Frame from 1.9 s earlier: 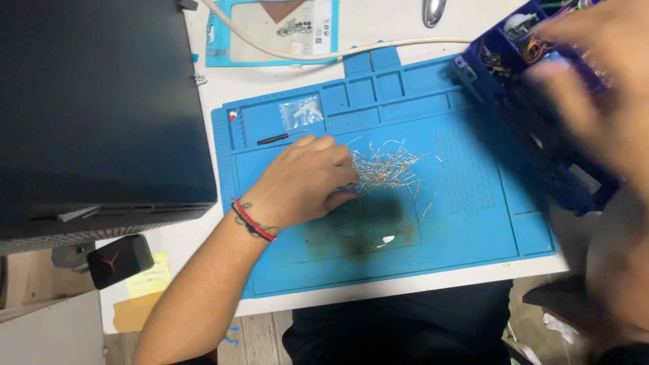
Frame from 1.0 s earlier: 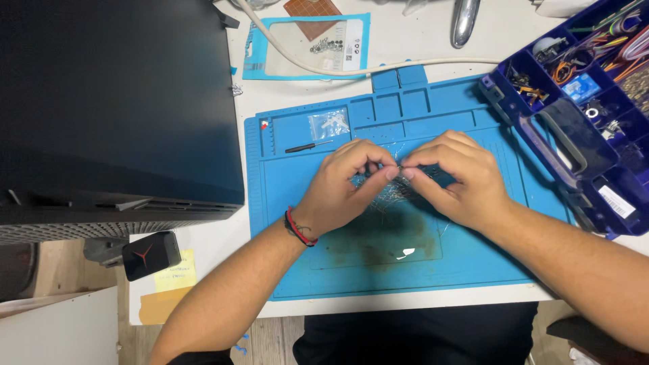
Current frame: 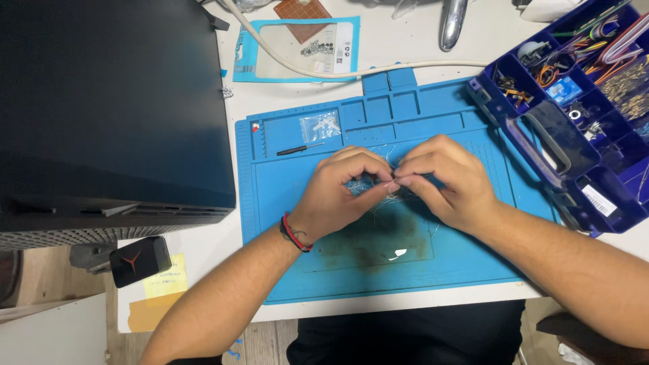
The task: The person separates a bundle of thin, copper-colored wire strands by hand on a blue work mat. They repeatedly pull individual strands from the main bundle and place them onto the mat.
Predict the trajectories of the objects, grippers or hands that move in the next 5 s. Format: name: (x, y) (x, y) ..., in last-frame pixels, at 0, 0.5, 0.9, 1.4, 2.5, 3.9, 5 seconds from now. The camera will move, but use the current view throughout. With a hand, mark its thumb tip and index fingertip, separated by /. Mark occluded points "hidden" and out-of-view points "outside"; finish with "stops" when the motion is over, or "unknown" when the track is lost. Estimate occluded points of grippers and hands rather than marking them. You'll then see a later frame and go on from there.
left hand: (396, 184)/(394, 179) (386, 184)/(388, 181) (386, 180)/(388, 180) (387, 174)/(390, 171) (392, 175)/(392, 171) (385, 172)/(388, 171) (390, 174)/(390, 172)

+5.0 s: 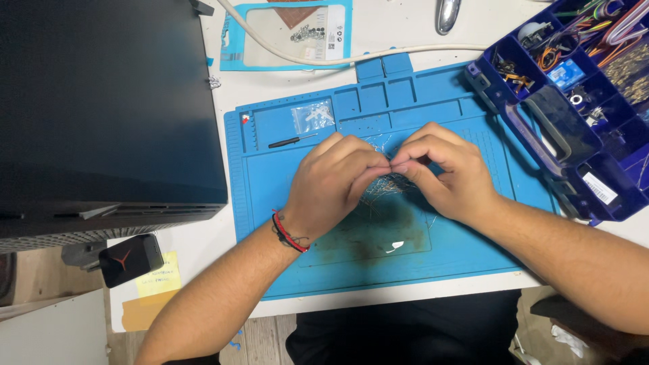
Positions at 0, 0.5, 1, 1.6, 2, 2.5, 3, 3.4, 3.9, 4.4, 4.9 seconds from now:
thin wire strand: (390, 167) (391, 166) (412, 159) hidden hidden hidden hidden hidden hidden hidden hidden
left hand: (387, 166)/(387, 164) (388, 167)/(388, 165) (391, 172)/(391, 159) (396, 178)/(390, 169) (378, 177)/(391, 165) (384, 169)/(381, 171) (387, 170)/(387, 169) (382, 165)/(381, 168) (378, 168)/(377, 174) (383, 171)/(385, 167) (389, 178)/(397, 178)
right hand: (394, 161)/(394, 161) (392, 164)/(393, 162) (419, 155)/(422, 153) outside unknown

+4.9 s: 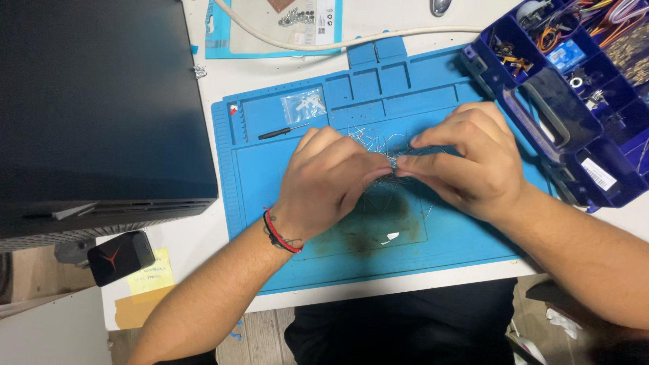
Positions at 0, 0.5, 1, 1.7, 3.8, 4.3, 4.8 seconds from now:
left hand: (379, 169)/(388, 168) (378, 167)/(384, 169) (389, 175)/(389, 168) (382, 167)/(390, 169) (385, 173)/(375, 170) (381, 167)/(372, 165) (352, 157)/(362, 143)

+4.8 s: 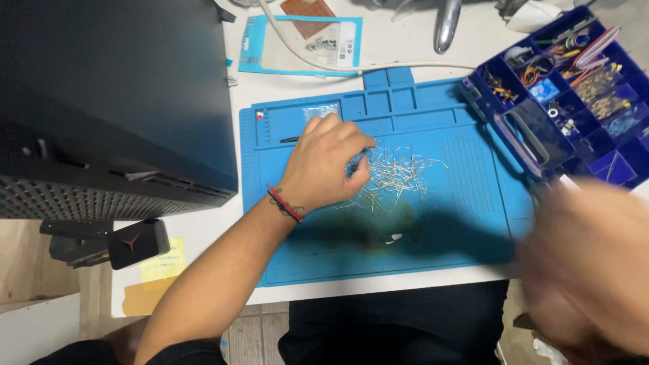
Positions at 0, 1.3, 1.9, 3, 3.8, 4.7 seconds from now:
thin wire strand: hidden (389, 148) (402, 154) (397, 156) (621, 64) hidden
left hand: (364, 158)/(373, 148) (383, 144)/(388, 142) (399, 159)/(403, 152) (392, 152)/(397, 151) (388, 155)/(389, 151) (373, 192)/(361, 178)
right hand: (544, 270)/(520, 259) (387, 169)/(391, 151) (401, 153)/(407, 152) (400, 155)/(401, 156) (638, 47)/(637, 61) (385, 184)/(375, 161)

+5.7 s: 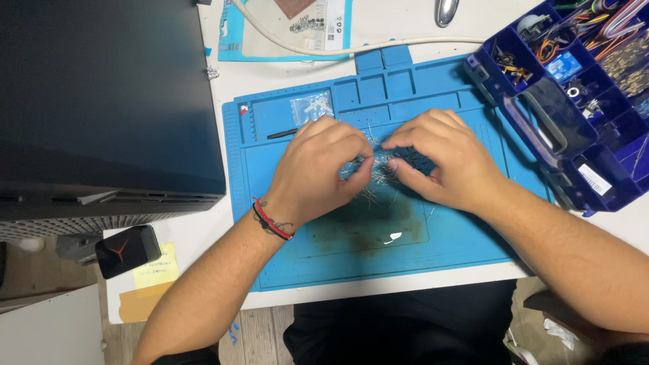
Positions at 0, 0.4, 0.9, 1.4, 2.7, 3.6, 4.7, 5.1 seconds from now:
left hand: (370, 158)/(369, 160) (381, 168)/(381, 169) (385, 166)/(386, 170) (390, 167)/(392, 167) (381, 166)/(382, 162) (370, 169)/(362, 167) (372, 168)/(366, 163) (371, 183)/(380, 167)
right hand: (387, 159)/(385, 150) (394, 172)/(396, 168) (403, 165)/(402, 169) (404, 165)/(401, 167) outside (506, 267)/(528, 242) unknown

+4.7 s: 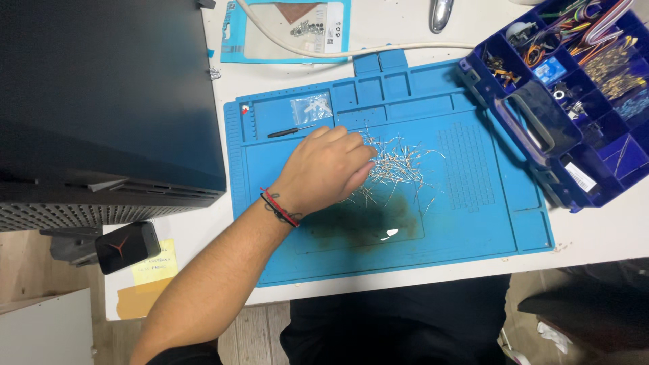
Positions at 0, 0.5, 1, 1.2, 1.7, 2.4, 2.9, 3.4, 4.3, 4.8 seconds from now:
pile of thin wire strands: (389, 164) (389, 164) (389, 164) (389, 164) (389, 164) (389, 164) (389, 164) (389, 164) (384, 157) (373, 157)
thin wire strand: hidden hidden hidden hidden (382, 142) (385, 146) (392, 135) (417, 112) (405, 116) hidden
left hand: (372, 163)/(366, 159) (371, 178)/(379, 163) (376, 165)/(368, 170) (376, 159)/(369, 162) (374, 144)/(372, 144) (380, 145)/(384, 140) (380, 149)/(377, 145) (383, 163)/(373, 161) (369, 145)/(364, 147) (362, 133)/(365, 126)

